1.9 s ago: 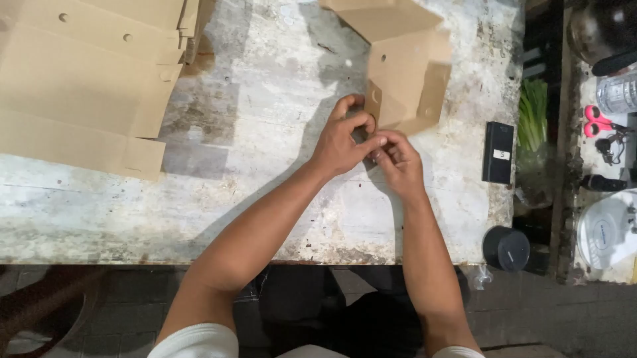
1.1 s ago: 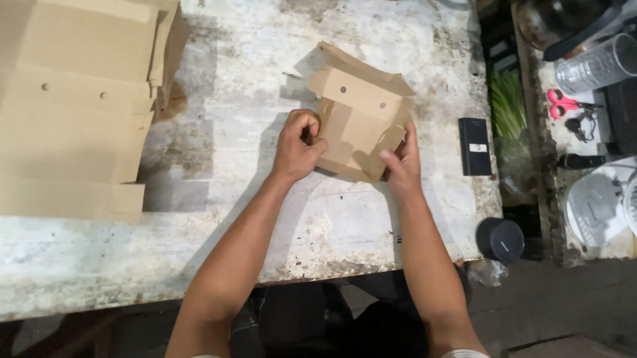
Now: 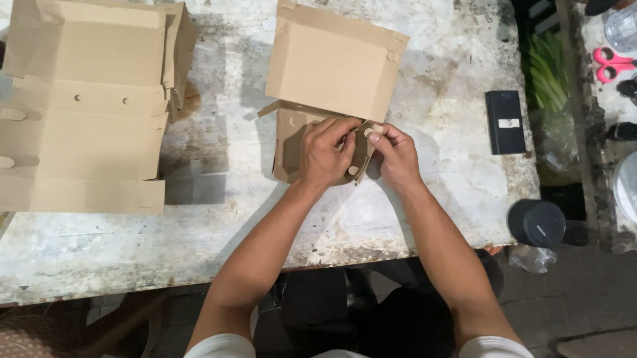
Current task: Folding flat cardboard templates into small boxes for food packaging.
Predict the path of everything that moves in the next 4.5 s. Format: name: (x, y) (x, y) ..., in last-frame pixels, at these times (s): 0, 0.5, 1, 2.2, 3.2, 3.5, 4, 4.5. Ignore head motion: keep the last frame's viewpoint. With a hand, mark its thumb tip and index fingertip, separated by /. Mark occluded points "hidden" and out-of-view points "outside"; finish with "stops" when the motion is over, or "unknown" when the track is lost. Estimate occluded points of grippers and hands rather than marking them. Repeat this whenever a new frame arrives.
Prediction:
small brown cardboard box: (328, 104) (337, 109) (334, 111) (396, 90) (417, 95) (388, 111) (421, 134) (408, 150)
left hand: (354, 131)/(363, 123) (363, 142)/(372, 130) (366, 138)/(370, 132) (344, 117)/(316, 82) (343, 121)/(361, 106) (365, 137)/(369, 127) (373, 144)/(366, 125) (368, 141)/(367, 135)
right hand: (370, 134)/(371, 139) (368, 135)/(374, 140) (380, 135)/(378, 144) (427, 116)/(423, 114) (426, 120)/(430, 120) (391, 135)/(395, 122) (376, 137)/(387, 126) (382, 140)/(392, 130)

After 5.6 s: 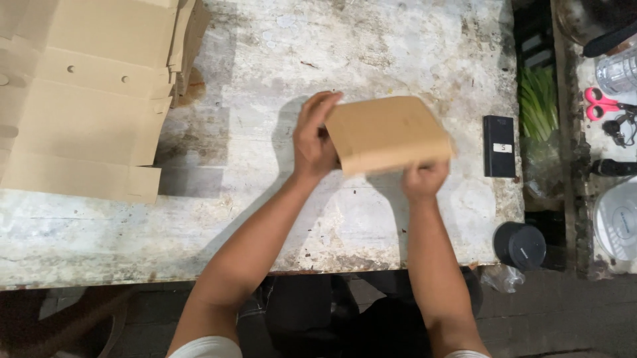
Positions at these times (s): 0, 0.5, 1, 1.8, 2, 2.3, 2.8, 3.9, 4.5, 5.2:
small brown cardboard box: (386, 135) (377, 127) (380, 131) (377, 119) (364, 121) (353, 114) (351, 111) (342, 124) stops
left hand: (345, 123)/(340, 98) (342, 121)/(336, 89) (349, 120)/(353, 115) (379, 162)/(376, 146) (389, 178)/(388, 157) (380, 155)/(375, 149) (377, 151)/(377, 153) (384, 162)/(389, 165) (385, 157)/(390, 158) (387, 159)/(384, 163)
right hand: (416, 159)/(424, 148) (442, 134)/(433, 118) (437, 131)/(436, 110) (398, 150)/(427, 144) (386, 153)/(417, 148) (376, 156)/(396, 138) (385, 159)/(389, 156) (389, 164)/(392, 159) (391, 166)/(394, 164) (391, 168)/(394, 167)

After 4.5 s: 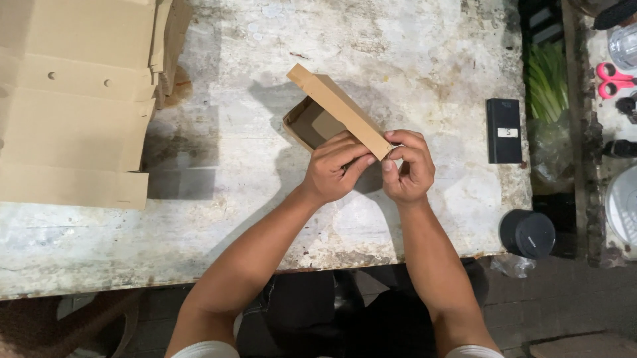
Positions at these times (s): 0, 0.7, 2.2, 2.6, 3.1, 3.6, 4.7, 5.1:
small brown cardboard box: (333, 117) (332, 118) (342, 112) (338, 113) (351, 125) (385, 134) (388, 106) (394, 118)
left hand: (377, 151)/(383, 152) (380, 153)/(377, 158) (369, 152)/(366, 145) (367, 150)/(350, 143) (349, 124)/(319, 103) (345, 127)/(355, 103) (373, 151)/(379, 145) (370, 148)/(371, 146)
right hand: (387, 159)/(390, 157) (387, 161)/(390, 159) (371, 166)/(388, 160) (367, 163)/(382, 160) (394, 143)/(394, 144) (440, 128)/(446, 123) (392, 142)/(393, 141) (385, 149)/(381, 150)

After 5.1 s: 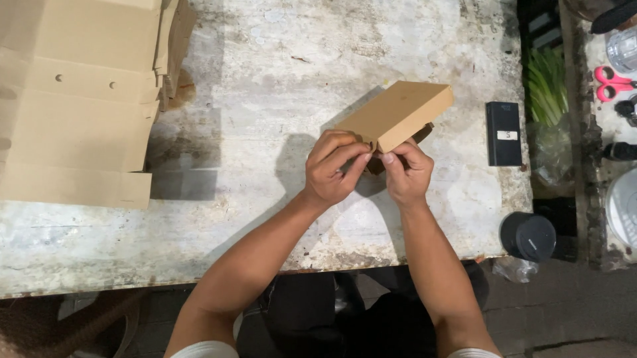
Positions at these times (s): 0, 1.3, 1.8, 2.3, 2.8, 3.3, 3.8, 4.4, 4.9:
small brown cardboard box: (393, 121) (390, 121) (394, 119) (380, 116) (363, 114) (355, 105) (389, 120) (388, 112) (377, 110)
left hand: (370, 151)/(370, 149) (370, 153)/(371, 153) (380, 160)/(381, 148) (385, 161)/(391, 152) (328, 121)/(324, 95) (310, 116)/(301, 90) (355, 148)/(359, 125) (364, 149)/(365, 125) (374, 154)/(372, 127)
right hand: (385, 151)/(381, 153) (379, 156)/(381, 155) (390, 151)/(388, 149) (385, 146)/(385, 142) (387, 130)/(411, 115) (387, 140)/(410, 113) (408, 134)/(436, 108) (385, 151)/(393, 135) (382, 155)/(380, 128)

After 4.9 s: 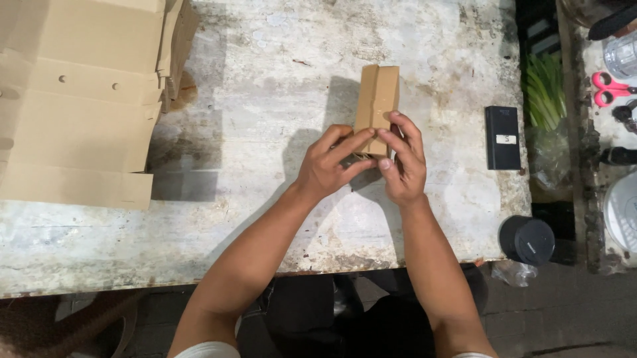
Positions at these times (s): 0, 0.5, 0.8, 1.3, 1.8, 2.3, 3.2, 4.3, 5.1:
small brown cardboard box: (377, 113) (380, 109) (383, 106) (376, 101) (369, 103) (367, 101) (375, 97) (365, 100) (358, 99)
left hand: (374, 157)/(372, 131) (373, 156)/(379, 137) (370, 152)/(377, 135) (369, 149)/(371, 149) (369, 149)/(369, 149) (366, 145)/(377, 133) (367, 149)/(369, 144) (364, 148)/(368, 145) (360, 148)/(360, 149)
right hand: (382, 158)/(380, 131) (383, 154)/(386, 147) (377, 153)/(384, 151) (379, 146)/(381, 146) (377, 152)/(379, 151) (370, 157)/(379, 146) (370, 152)/(375, 146) stops

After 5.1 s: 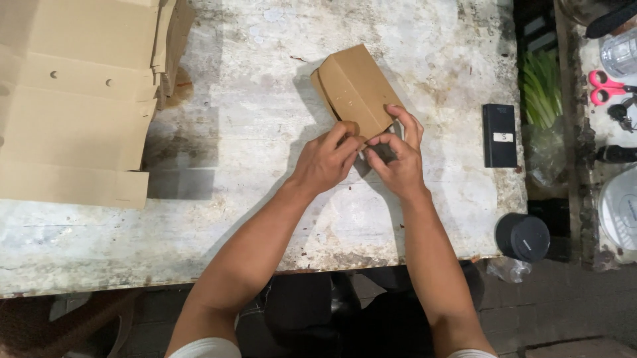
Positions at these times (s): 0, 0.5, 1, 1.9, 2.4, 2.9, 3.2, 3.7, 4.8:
small brown cardboard box: (356, 95) (352, 82) (346, 84) (340, 91) (347, 89) (348, 93) (349, 94) stops
left hand: (358, 146)/(358, 147) (347, 138)/(346, 143) (350, 139)/(347, 143) (351, 144)/(344, 140) (350, 140)/(337, 132) (353, 143)/(344, 135) (352, 144)/(343, 133) (353, 145)/(342, 133) (353, 145)/(345, 138)
right hand: (366, 147)/(372, 144) (363, 143)/(374, 125) (357, 150)/(361, 135) (360, 146)/(368, 141) (362, 148)/(368, 144) (363, 146)/(363, 156) (363, 148)/(362, 155) (364, 149)/(360, 154) (387, 140)/(399, 130)

